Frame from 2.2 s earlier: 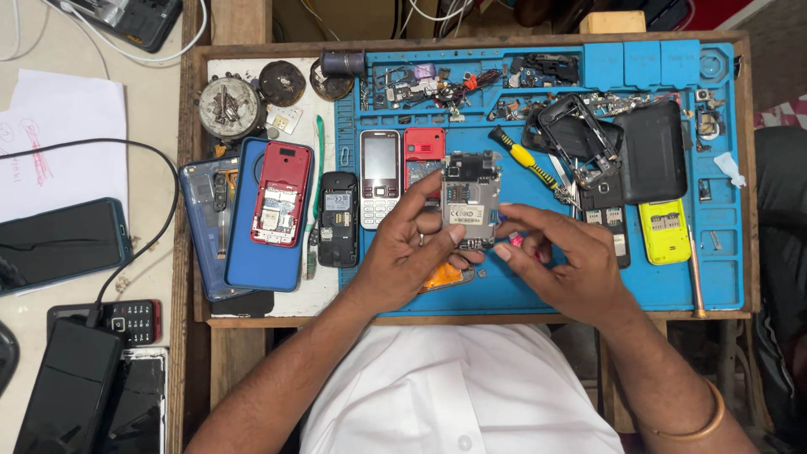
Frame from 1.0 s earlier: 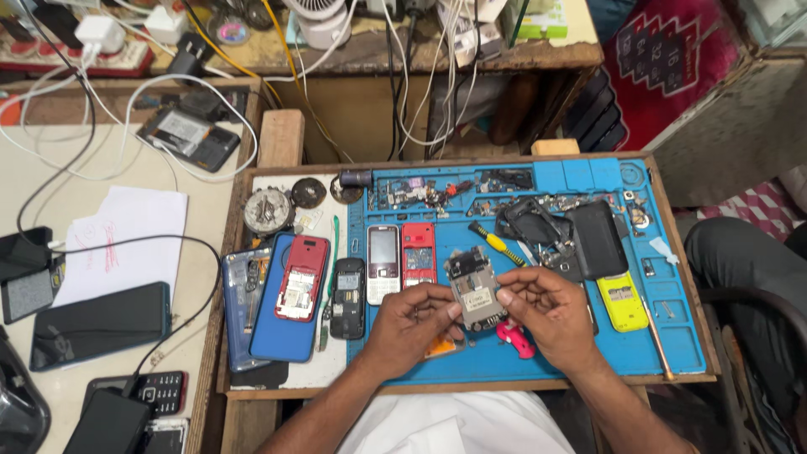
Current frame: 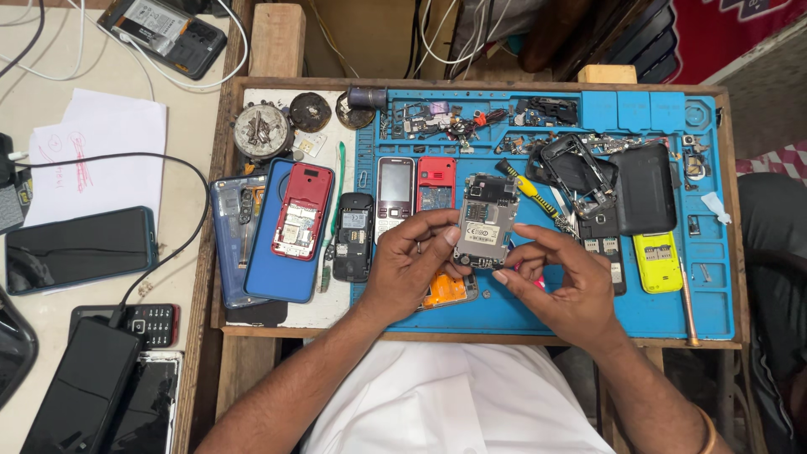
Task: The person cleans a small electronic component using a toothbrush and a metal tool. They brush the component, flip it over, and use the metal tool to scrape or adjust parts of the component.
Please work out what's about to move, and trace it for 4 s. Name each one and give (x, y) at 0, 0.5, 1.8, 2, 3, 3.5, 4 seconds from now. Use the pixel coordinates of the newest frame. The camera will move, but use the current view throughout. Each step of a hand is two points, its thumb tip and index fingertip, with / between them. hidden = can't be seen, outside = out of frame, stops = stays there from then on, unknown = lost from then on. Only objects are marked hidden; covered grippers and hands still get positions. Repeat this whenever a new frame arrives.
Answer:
phone circuit board: (485, 223) (487, 220) (469, 214) (451, 199) (419, 191) (426, 220) (430, 222)
long metal tweezers: hidden hidden hidden hidden (567, 252) (538, 238) (569, 225)
yellow and black screwdriver: (528, 189) (528, 189) (528, 189) (528, 189) (528, 189) (506, 209) (493, 214)
left hand: (453, 237)/(465, 219) (453, 237)/(466, 220) (429, 214)/(467, 208) (399, 197)/(452, 200) (405, 211)/(429, 182) (445, 247)/(447, 197) (453, 254)/(452, 198)
right hand: (503, 279)/(518, 226) (504, 271)/(517, 217) (502, 273)/(508, 238) (503, 274)/(507, 241) (590, 214)/(599, 210) (548, 267)/(556, 249) (578, 254)/(588, 251)

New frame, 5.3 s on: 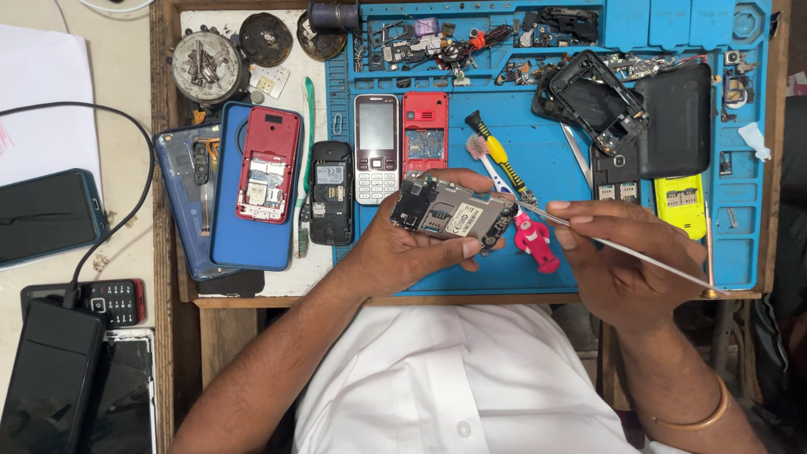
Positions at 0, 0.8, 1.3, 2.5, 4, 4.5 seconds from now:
phone circuit board: (453, 212) (453, 215) (459, 225) (450, 213) (446, 229) (447, 216)
long metal tweezers: (615, 247) (627, 217) (613, 237) (617, 241) (623, 236) (620, 235)
left hand: (474, 245)/(484, 186) (475, 246)/(485, 189) (480, 252)/(491, 208) (469, 238)/(478, 221) (471, 251)/(480, 231) (465, 237)/(477, 214)
right hand: (563, 223)/(585, 219) (573, 215)/(591, 212) (555, 230)/(574, 218) (557, 233)/(574, 229) (573, 241)/(584, 231) (571, 242)/(583, 227)

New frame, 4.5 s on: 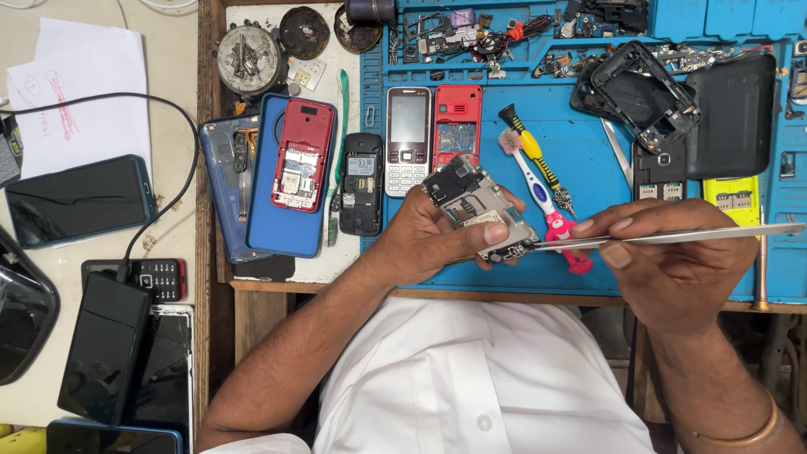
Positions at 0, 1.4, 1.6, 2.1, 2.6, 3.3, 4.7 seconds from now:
phone circuit board: (479, 209) (491, 214) (490, 215) (501, 221) (501, 221) (456, 193) (435, 177)
long metal tweezers: (664, 237) hidden hidden hidden hidden hidden (589, 213)
black phone body with SIM slots: (659, 184) (659, 184) (659, 184) (659, 184) (659, 184) (614, 182) (628, 188)
left hand: (497, 231)/(510, 209) (504, 237)/(511, 199) (503, 238)/(513, 202) (512, 250)/(524, 211) (513, 246)/(525, 209) (411, 156)/(507, 172) (388, 148)/(473, 133)
right hand: (609, 242)/(624, 227) (550, 230)/(537, 203) (550, 232)/(536, 205) (566, 222)/(555, 199) (549, 228)/(546, 195) (586, 176)/(602, 131) (520, 236)/(523, 206)

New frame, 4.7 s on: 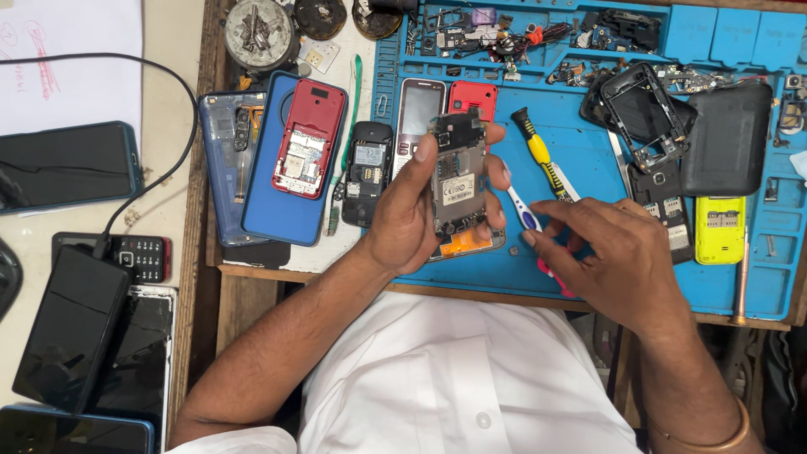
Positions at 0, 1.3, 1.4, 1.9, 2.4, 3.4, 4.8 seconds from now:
phone circuit board: (459, 173) (518, 236) (519, 239) (537, 232) (519, 214) stops
left hand: (418, 139)/(498, 133) (538, 284)/(542, 164) (536, 285)/(545, 161) (542, 278)/(551, 201) (514, 210)/(531, 171) (517, 215)/(526, 177) (519, 208)/(528, 174)
right hand: (531, 238)/(538, 210) (555, 271)/(575, 186) (557, 278)/(574, 190) (570, 265)/(604, 179) (558, 241)/(582, 187) (568, 233)/(587, 200) (556, 237)/(577, 204)

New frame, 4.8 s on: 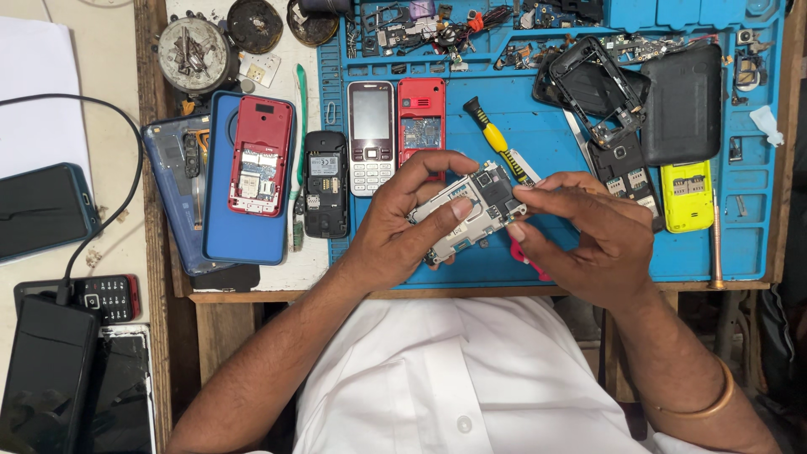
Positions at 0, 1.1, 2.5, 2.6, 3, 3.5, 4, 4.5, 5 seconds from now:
phone circuit board: (469, 212) (474, 204) (469, 206) (470, 206) (483, 196) (480, 175) stops
left hand: (466, 203)/(473, 165) (464, 199)/(474, 159) (459, 200)/(469, 163) (459, 201)/(469, 166) (464, 208)/(466, 154) (461, 203)/(443, 131) (458, 200)/(441, 140) stops
right hand: (513, 226)/(527, 190) (510, 225)/(530, 176) (502, 226)/(524, 185) (502, 226)/(525, 185) (520, 206)/(544, 162) (512, 218)/(531, 157) (506, 218)/(529, 153) stops

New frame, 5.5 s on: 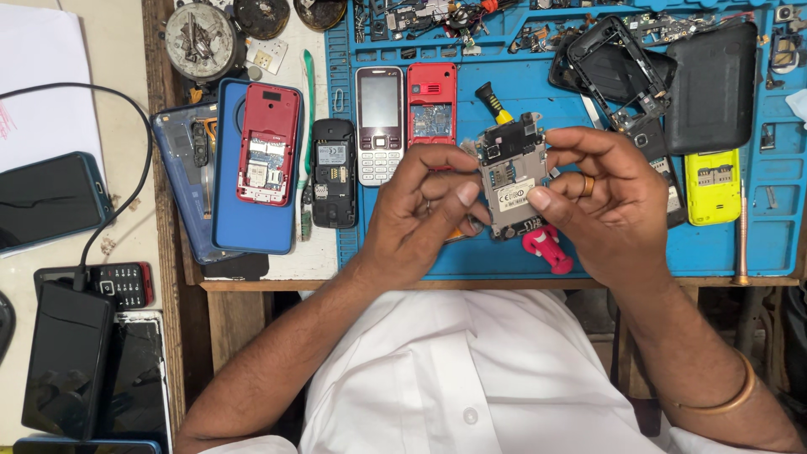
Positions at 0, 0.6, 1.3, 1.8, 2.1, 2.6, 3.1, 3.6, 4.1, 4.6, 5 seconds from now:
phone circuit board: (514, 177) (508, 190) (507, 192) (506, 194) (507, 193) (506, 192) (506, 193) (505, 189) (483, 174) (486, 181) (486, 181)
left hand: (467, 191)/(470, 163) (463, 194)/(471, 180) (460, 196)/(464, 193) (461, 197)/(463, 197) (461, 195)/(463, 194) (461, 194)/(465, 193) (461, 196)/(464, 193) (468, 198)/(475, 175) (455, 179)/(456, 160) (460, 181)/(460, 164) (461, 182)/(462, 165)
right hand: (540, 196)/(554, 141) (536, 200)/(546, 152) (535, 207)/(544, 157) (533, 208)/(541, 158) (535, 207)/(544, 158) (535, 208)/(544, 157) (533, 207)/(545, 156) (537, 203)/(547, 152) (528, 207)/(534, 165) (522, 212)/(531, 163) (523, 211)/(529, 165)

